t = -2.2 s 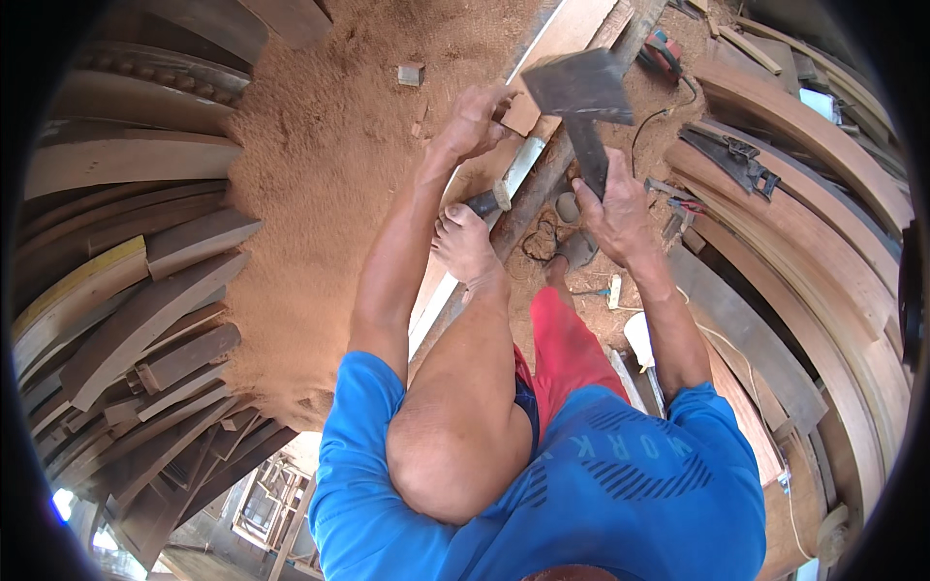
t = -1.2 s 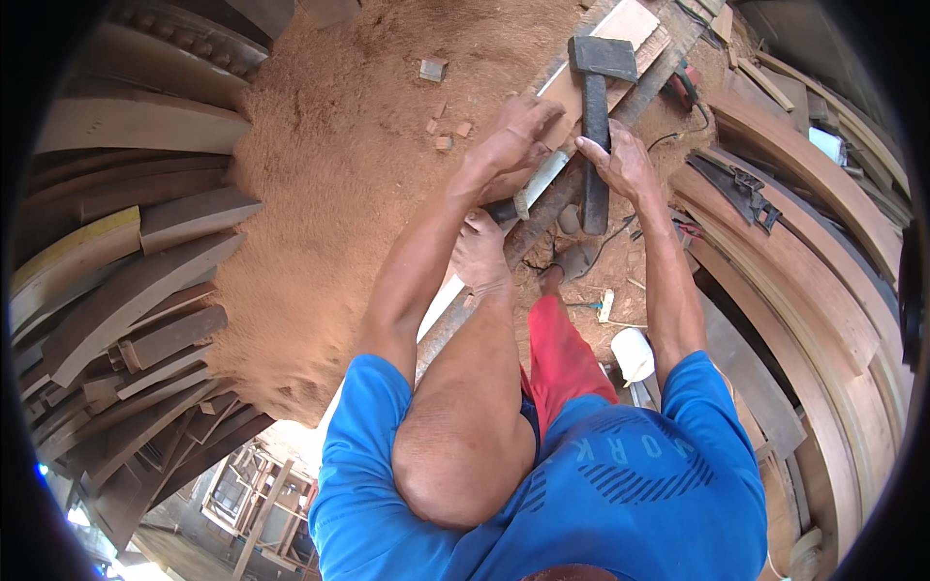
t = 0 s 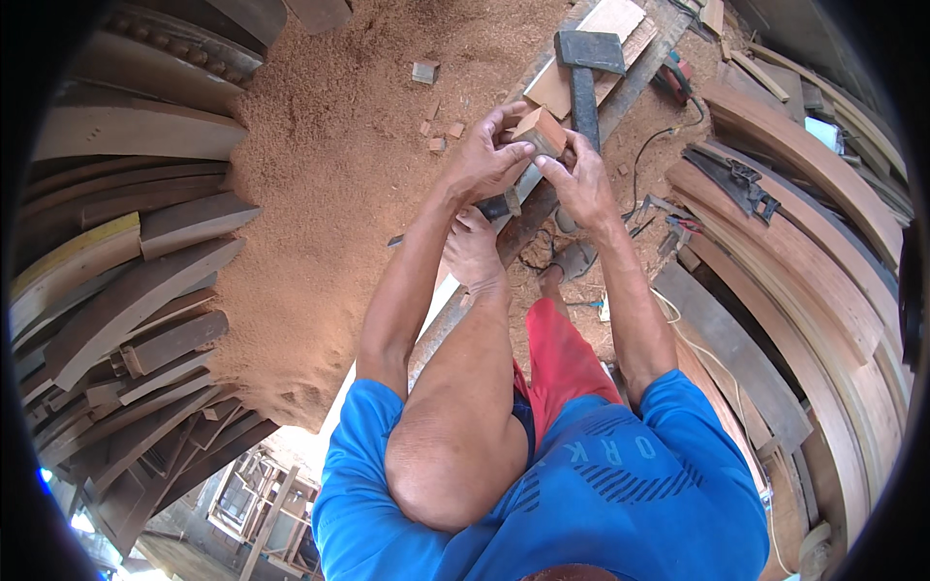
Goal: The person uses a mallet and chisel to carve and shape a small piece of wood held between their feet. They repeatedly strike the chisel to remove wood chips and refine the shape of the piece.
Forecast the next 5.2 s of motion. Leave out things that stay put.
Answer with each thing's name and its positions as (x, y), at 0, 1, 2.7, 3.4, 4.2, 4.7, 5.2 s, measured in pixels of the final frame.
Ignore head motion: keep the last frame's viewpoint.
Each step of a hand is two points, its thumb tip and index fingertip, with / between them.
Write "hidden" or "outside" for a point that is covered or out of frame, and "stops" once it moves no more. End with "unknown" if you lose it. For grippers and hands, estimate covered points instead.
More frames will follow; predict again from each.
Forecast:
small wooden block: (541, 134) (543, 126) (547, 129) (536, 125) (516, 148) (508, 158) (512, 148)
left hand: (537, 148)/(526, 109) (530, 140)/(546, 101) (533, 158)/(527, 108) (521, 141)/(539, 101) (494, 125)/(515, 148) (499, 149)/(511, 157) (523, 181)/(517, 133)
right hand: (539, 161)/(557, 132) (556, 149)/(575, 123) (550, 150)/(567, 119) (591, 160)/(598, 143) (539, 180)/(544, 131) (519, 183)/(522, 138) (529, 171)/(528, 134)

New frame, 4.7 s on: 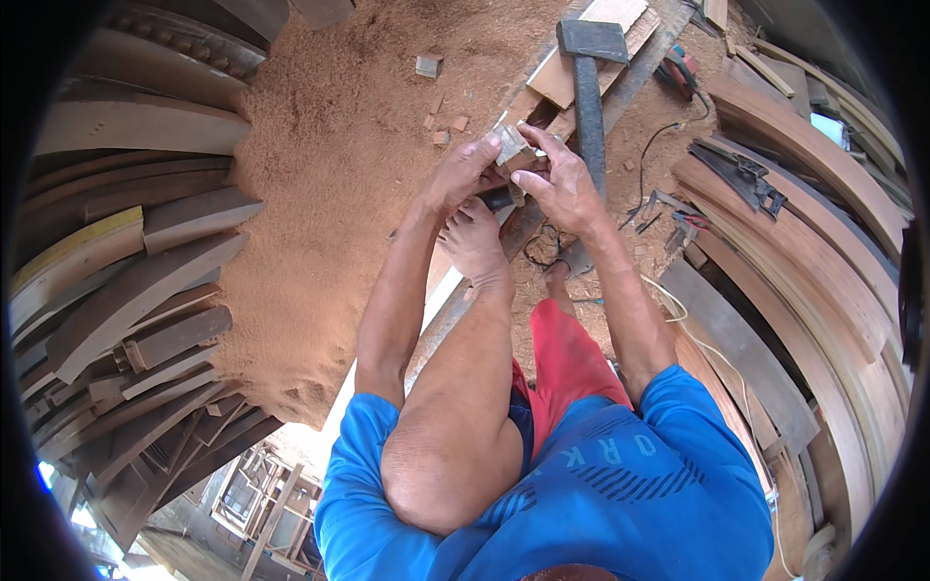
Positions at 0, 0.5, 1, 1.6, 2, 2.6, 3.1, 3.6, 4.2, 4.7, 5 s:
small wooden block: (510, 148) (514, 138) (538, 124) (543, 114) (540, 119) (539, 121) (551, 117) (546, 117) (524, 134) (505, 146) (505, 145)
left hand: (501, 139)/(514, 148) (526, 171)/(520, 123) (530, 151)/(520, 101) (524, 123)/(528, 97) (519, 125)/(526, 102) (531, 142)/(537, 93) (518, 129)/(528, 100) (526, 132)/(538, 99) (508, 163)/(505, 123) (504, 173)/(492, 111) (502, 171)/(500, 116)
right hand: (522, 174)/(524, 128) (532, 161)/(530, 124) (545, 140)/(556, 120) (542, 137)/(561, 113) (533, 135)/(552, 125) (539, 143)/(559, 121) (554, 140)/(570, 116) (554, 142)/(573, 117) (543, 147)/(541, 120) (538, 174)/(543, 156) (512, 191)/(527, 170)

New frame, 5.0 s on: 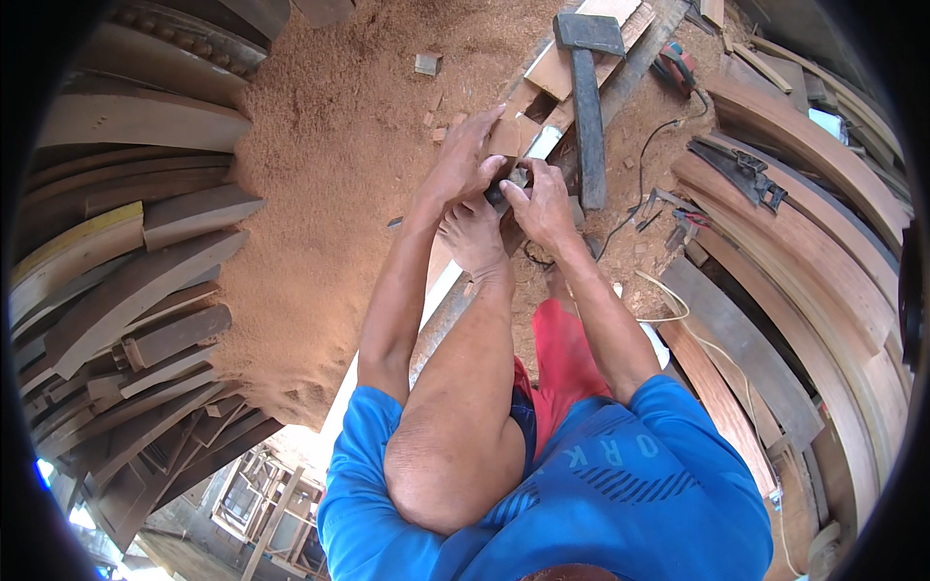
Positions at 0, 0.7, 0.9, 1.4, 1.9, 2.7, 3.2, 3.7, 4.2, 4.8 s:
dark-handled chisel: (491, 193) (526, 200) (520, 197) (531, 202) (556, 211) (639, 189) (589, 131) (578, 132) (582, 137) (571, 127)
small wooden block: (504, 138) (527, 112) (536, 98) (545, 100) (542, 100) (523, 99) (542, 99) (545, 95) (551, 110) (548, 114)
left hand: (501, 164)/(499, 109) (518, 132)/(526, 90) (521, 112)/(537, 76) (528, 115)/(548, 82) (526, 109)/(543, 85) (505, 110)/(534, 82) (523, 114)/(547, 81) (515, 101)/(551, 66) (529, 129)/(531, 99) (520, 123)/(531, 107)
right hand: (511, 184)/(526, 163) (558, 209)/(557, 198) (551, 208)/(551, 198) (557, 214)/(556, 206) (584, 237)/(578, 217) (604, 177)/(590, 175) (560, 119)/(562, 118) (557, 107)/(555, 117) (561, 120)/(565, 126) (553, 121)/(554, 136)

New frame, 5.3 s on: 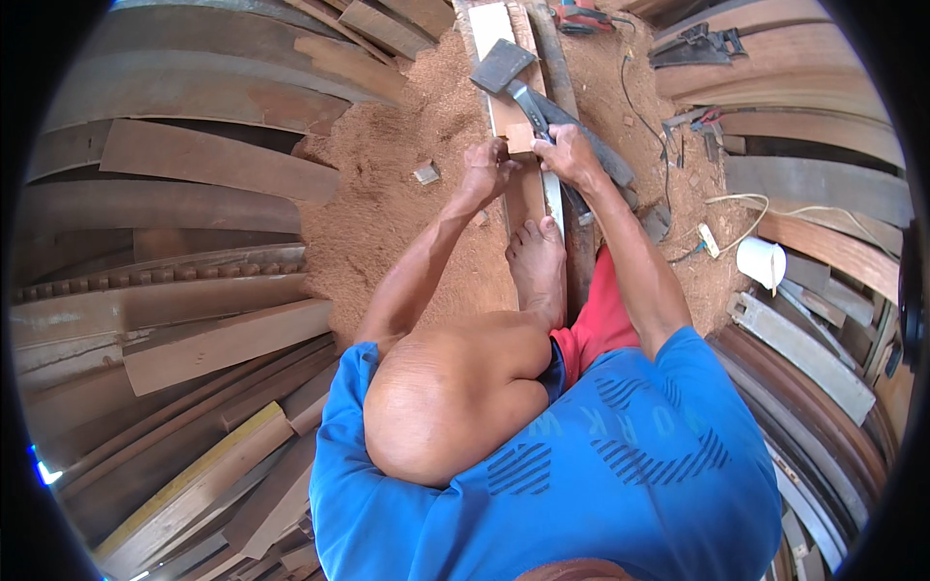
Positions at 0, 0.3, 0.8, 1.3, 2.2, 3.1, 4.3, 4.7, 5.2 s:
black wooden mallet: (514, 83) (514, 83) (514, 83) (514, 83) (514, 83) (521, 94) (810, 439) (807, 498) (620, 254)
dark-handled chisel: (549, 141) (604, 141) (601, 158) (568, 189) (587, 194) (513, 186) (543, 204) (545, 217) (552, 222)
small wooden block: (519, 141) (517, 140) (509, 143) (531, 181) (520, 201) (530, 239) stops
left hand: (516, 166)/(509, 149) (515, 165)/(501, 118) (513, 161)/(499, 127) (522, 174)/(525, 178) (519, 209)/(507, 182) (559, 180)/(543, 175) (585, 200)/(573, 195) (589, 217)/(577, 211) (580, 227)/(583, 202)
right hand: (536, 142)/(546, 152) (586, 126)/(585, 140) (583, 142)/(582, 152) (548, 184)/(553, 188) (572, 172)/(568, 172) (556, 152)/(570, 164) (779, 395)/(818, 372) (794, 438)/(830, 419) (632, 275)/(643, 246)

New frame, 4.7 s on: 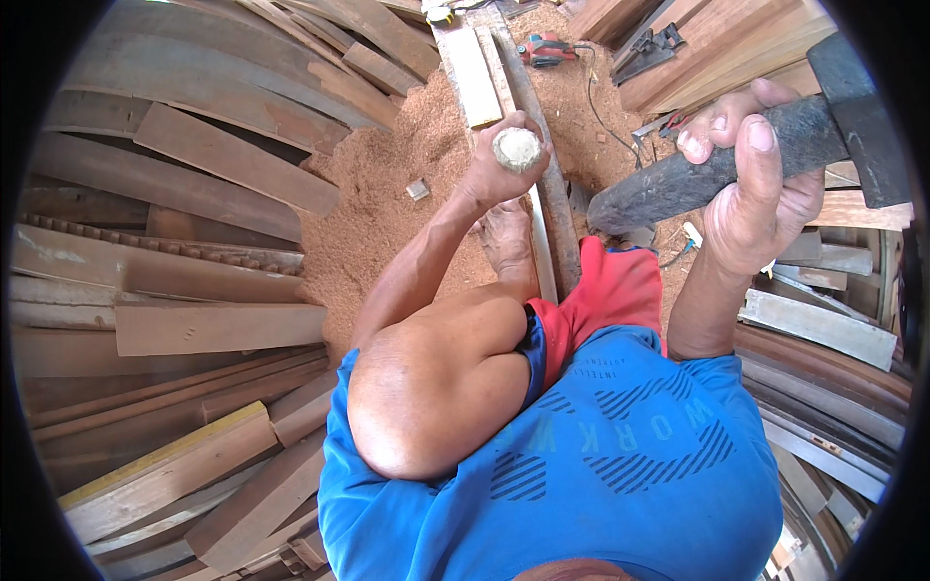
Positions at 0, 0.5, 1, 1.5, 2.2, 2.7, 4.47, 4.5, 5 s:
black wooden mallet: (811, 134) (578, 156) (696, 111) (810, 152) (732, 91) (650, 108) (709, 143) (709, 142) (735, 128)
dark-handled chisel: (514, 153) (526, 173) (516, 137) (514, 144) (538, 146) (517, 163) (506, 132) (504, 132) (503, 144)
left hand: (551, 148)/(541, 144) (551, 174)/(551, 153) (547, 134)/(538, 130) (548, 138)/(539, 135) (566, 144)/(559, 138) (548, 159)/(548, 145) (542, 127)/(534, 124) (540, 127)/(532, 124) (542, 146)/(538, 141)
right hand: (757, 125)/(767, 85) (594, 174)/(597, 148) (631, 120)/(646, 97) (737, 124)/(761, 105) (652, 89)/(659, 68) (586, 136)/(596, 95) (641, 150)/(658, 133) (641, 148)/(659, 133) (644, 120)/(658, 109)

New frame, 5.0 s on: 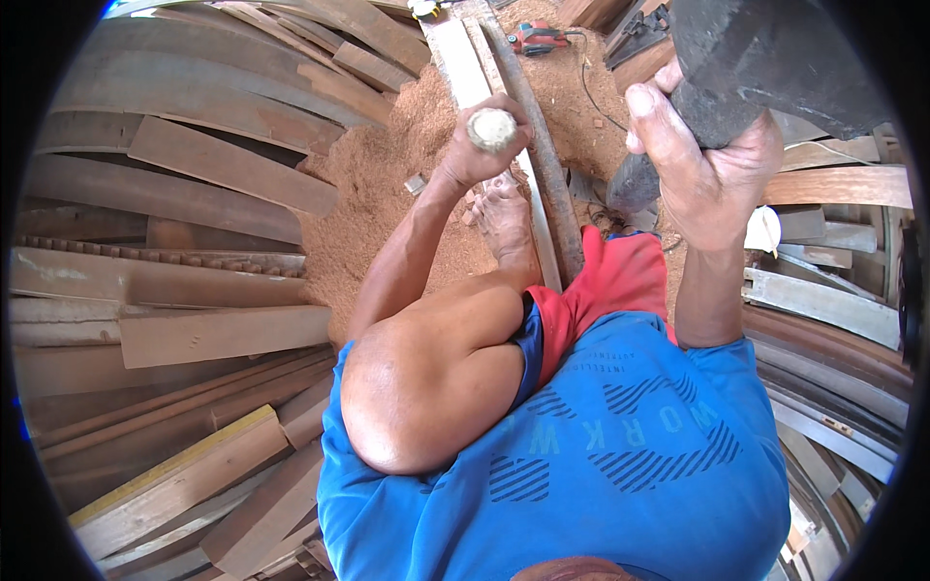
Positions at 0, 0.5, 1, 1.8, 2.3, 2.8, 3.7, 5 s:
black wooden mallet: (727, 99) (572, 112) (734, 97) (580, 134) (632, 81) (573, 139) (558, 143) (535, 142)
dark-handled chisel: (491, 135) (490, 137) (500, 124) (527, 149) (517, 128) (517, 154) (459, 194) (467, 205)
left hand: (531, 134)/(526, 129) (527, 133)/(527, 115) (534, 125)/(531, 118) (558, 146)/(558, 129) (547, 130)/(543, 120) (544, 146)/(545, 132) (512, 178)/(512, 169) (498, 182)/(502, 181)
right hand: (630, 96)/(644, 83) (562, 149)/(566, 106) (660, 90)/(676, 81) (589, 154)/(595, 126) (603, 115)/(607, 71) (585, 153)/(589, 121) (549, 161)/(551, 156) (512, 163)/(507, 142)

